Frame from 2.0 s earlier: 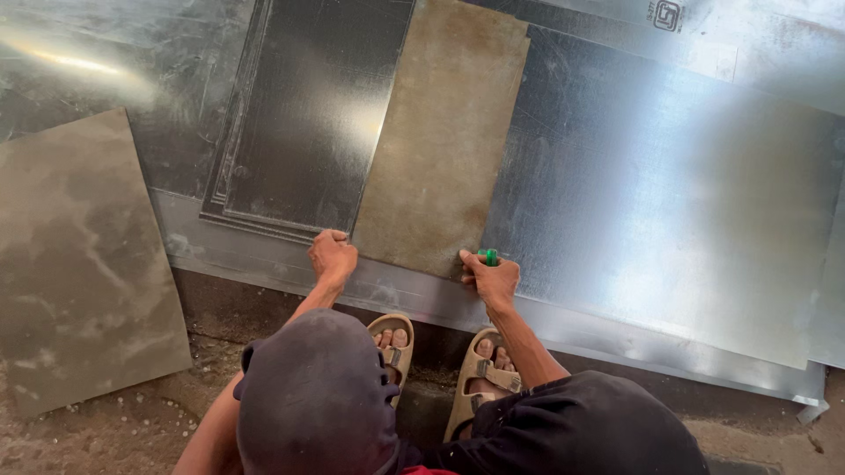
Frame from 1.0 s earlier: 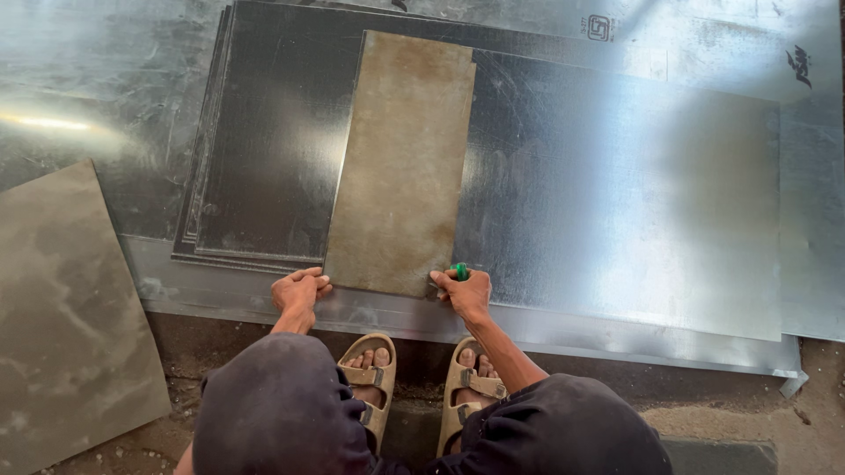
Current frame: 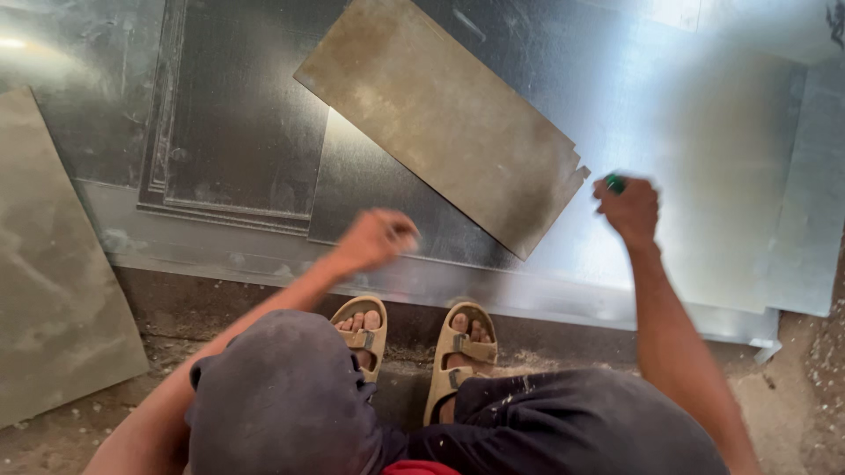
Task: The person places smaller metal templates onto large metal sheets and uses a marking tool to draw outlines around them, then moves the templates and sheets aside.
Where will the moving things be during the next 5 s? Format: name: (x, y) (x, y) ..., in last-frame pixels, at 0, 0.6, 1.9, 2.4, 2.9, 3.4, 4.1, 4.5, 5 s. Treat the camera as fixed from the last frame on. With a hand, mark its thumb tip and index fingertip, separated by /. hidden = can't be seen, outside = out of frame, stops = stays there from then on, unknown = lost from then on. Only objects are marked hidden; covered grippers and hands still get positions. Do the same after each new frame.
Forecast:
notched brownish metal template: (442, 125) (478, 112) (477, 187) (472, 175) (468, 175) (469, 172) (470, 177) (457, 176) (470, 186)
green-handled scriber: (614, 185) (578, 258) (593, 293) (599, 301) (592, 306) (592, 301) (592, 306) (586, 300) (658, 283)
left hand: (412, 245)/(414, 235) (360, 91)/(333, 70) (332, 205)/(324, 206) (331, 197)/(324, 192) (326, 202)/(322, 204) (329, 204)/(320, 200) (322, 200)/(312, 196) (294, 212)/(284, 204) (412, 180)/(427, 125)
right hand: (597, 187)/(599, 192) (561, 249)/(556, 256) (608, 281)/(603, 274) (606, 277)/(598, 272) (599, 281)/(589, 281) (592, 277)/(584, 282) (585, 281)/(579, 284) (578, 279)/(575, 283) (636, 258)/(630, 273)

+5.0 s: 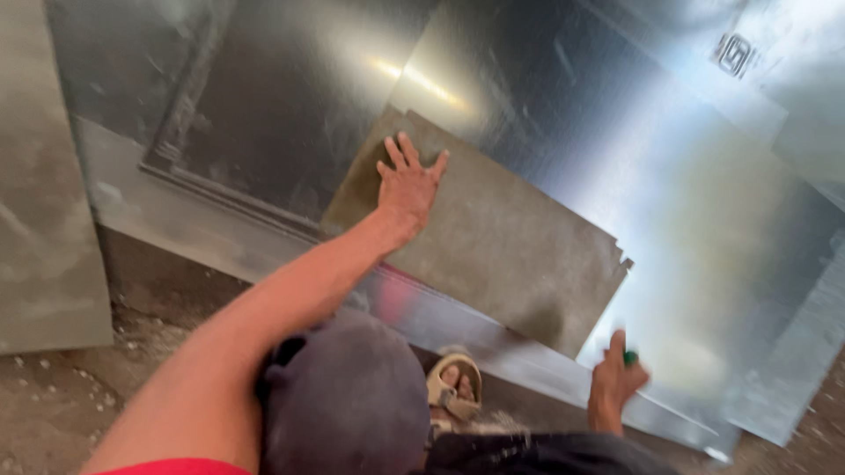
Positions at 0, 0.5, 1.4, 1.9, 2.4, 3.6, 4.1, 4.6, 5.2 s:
notched brownish metal template: (475, 235) (474, 236) (460, 233) (464, 234) (459, 234) (476, 242) (504, 254) (504, 268) (495, 255)
green-handled scriber: (629, 358) (466, 108) (405, 121) (397, 114) (417, 110) (595, 214) (695, 302) (680, 297) (677, 289)
left hand: (408, 206)/(436, 153) (419, 206)/(441, 165) (421, 211)/(449, 164) (426, 215)/(452, 166) (424, 213)/(450, 171) (603, 300)/(617, 273) (585, 291)/(617, 277) (580, 295)/(613, 277) (585, 290)/(619, 280)
right hand: (613, 329)/(604, 341) (463, 110)/(465, 128) (407, 115)/(424, 124) (393, 121)/(410, 132) (412, 107)/(423, 122) (578, 218)/(565, 206) (695, 292)/(684, 309) (674, 287)/(667, 297) (677, 275)/(661, 286)

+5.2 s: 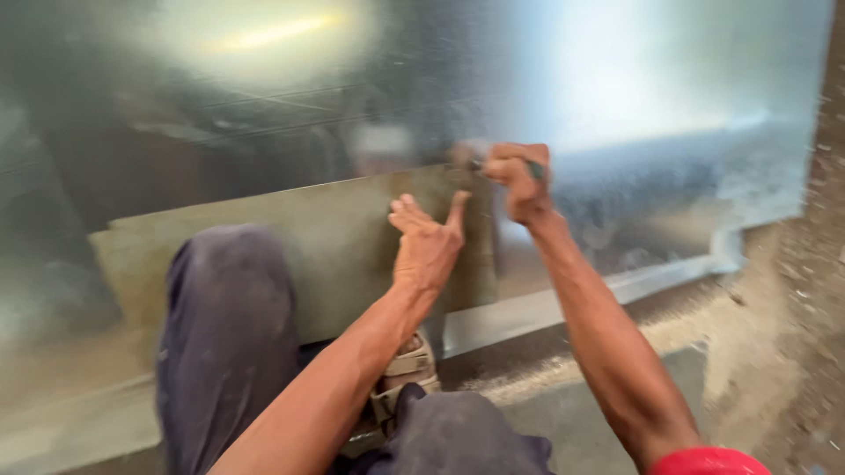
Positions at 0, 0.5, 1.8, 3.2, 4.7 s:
notched brownish metal template: (314, 264) (310, 282) (276, 243) (124, 147) (219, 70)
green-handled scriber: (515, 168) (534, 203) (503, 325) (381, 195) (478, 75)
left hand: (440, 218)/(470, 181) (432, 231)/(467, 189) (453, 250)/(461, 209) outside outside
right hand: (502, 156)/(501, 173) (534, 182)/(539, 206) (506, 328)/(499, 335) (370, 179)/(360, 179) (445, 78)/(461, 61)

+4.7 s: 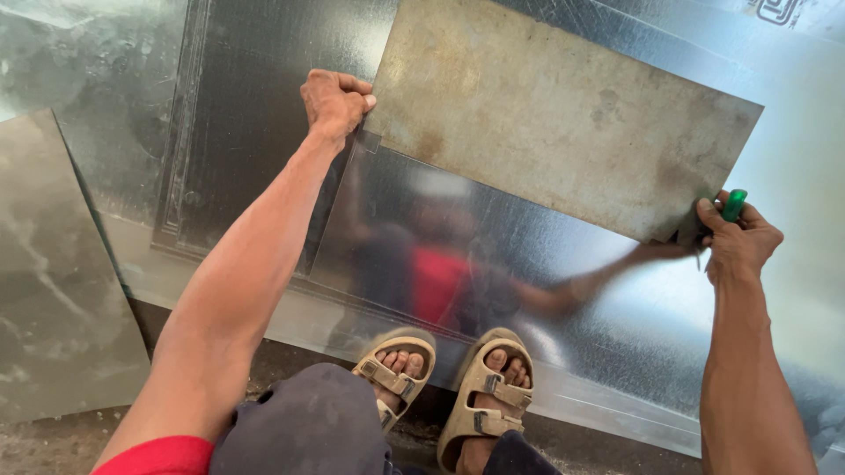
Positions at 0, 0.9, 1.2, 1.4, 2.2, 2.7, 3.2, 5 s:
notched brownish metal template: (554, 116) (530, 113) (526, 119) (520, 118) (557, 143) (548, 163) (560, 168) (500, 194)
green-handled scriber: (729, 214) (728, 205) (729, 201) (722, 201) (707, 249) (711, 284) (711, 292) (521, 111)
left hand: (367, 97)/(364, 86) (364, 116)/(361, 106) (355, 122)/(354, 109) (354, 125)/(351, 116) (397, 116)/(396, 103) (389, 134)/(388, 121) (405, 132)/(406, 118) (559, 207)/(555, 168)
right hand: (698, 202)/(714, 197) (703, 208)/(715, 204) (706, 206)/(720, 200) (702, 208)/(716, 201) (685, 250)/(704, 254) (685, 281)/(696, 283) (688, 286)/(697, 289) (504, 109)/(511, 120)

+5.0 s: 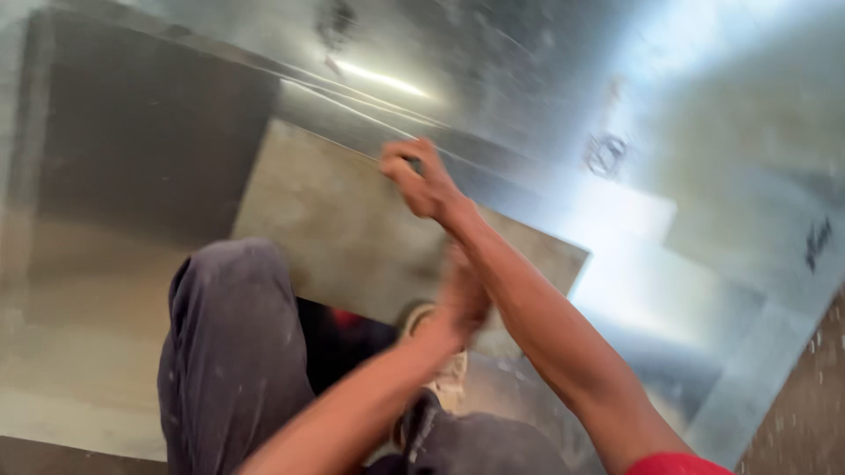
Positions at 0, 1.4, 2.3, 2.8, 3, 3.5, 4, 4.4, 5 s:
notched brownish metal template: (403, 237) (374, 209) (377, 218) (382, 230) (388, 209) (383, 225) (384, 216) (450, 250) (470, 282)
green-handled scriber: (412, 161) (533, 336) (527, 358) (516, 353) (520, 352) (515, 359) (500, 355) (616, 355) (332, 238)
left hand: (460, 245)/(452, 208) (496, 291)/(518, 212) (500, 289)/(517, 210) (504, 293)/(517, 213) (506, 288)/(522, 209) (505, 286)/(521, 207) (498, 297)/(527, 217) (510, 271)/(501, 214) (445, 247)/(430, 188)
right hand: (394, 161)/(404, 169) (532, 336)/(519, 342) (527, 350)/(516, 354) (514, 347)/(507, 349) (515, 350)/(509, 353) (508, 346)/(505, 350) (496, 341)/(492, 347) (597, 344)/(584, 357) (322, 254)/(339, 256)

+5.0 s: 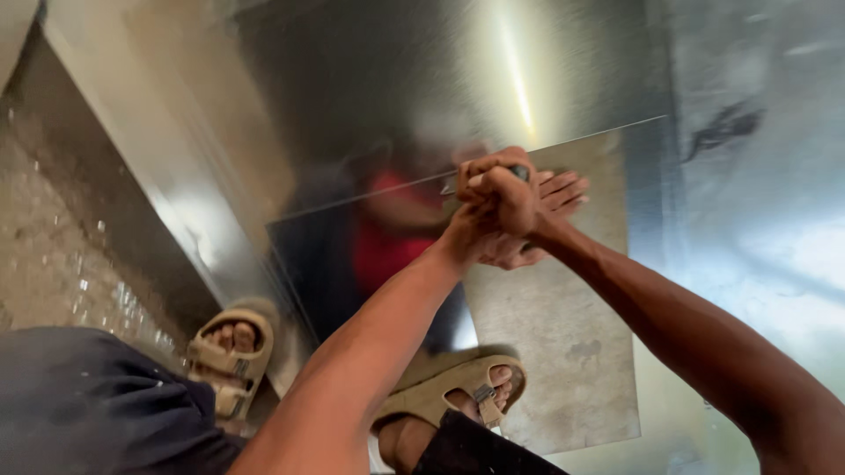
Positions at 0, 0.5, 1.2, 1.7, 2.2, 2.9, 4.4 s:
notched brownish metal template: (549, 293) (556, 283) (570, 271) (570, 276) (594, 313) (736, 240) (684, 287)
green-handled scriber: (499, 178) (495, 184) (514, 128) (500, 143) (588, 211) outside (683, 398)
left hand: (544, 251)/(579, 200) (549, 259)/(580, 199) (562, 260)/(591, 190) (569, 260)/(597, 184) (570, 260)/(590, 195) (646, 153)/(630, 73) (449, 266)/(441, 256)
right hand: (477, 184)/(488, 196) (481, 193)/(490, 202) (479, 144)/(475, 151) (486, 153)/(494, 165) (565, 197)/(591, 199) outside (680, 381)/(669, 391)

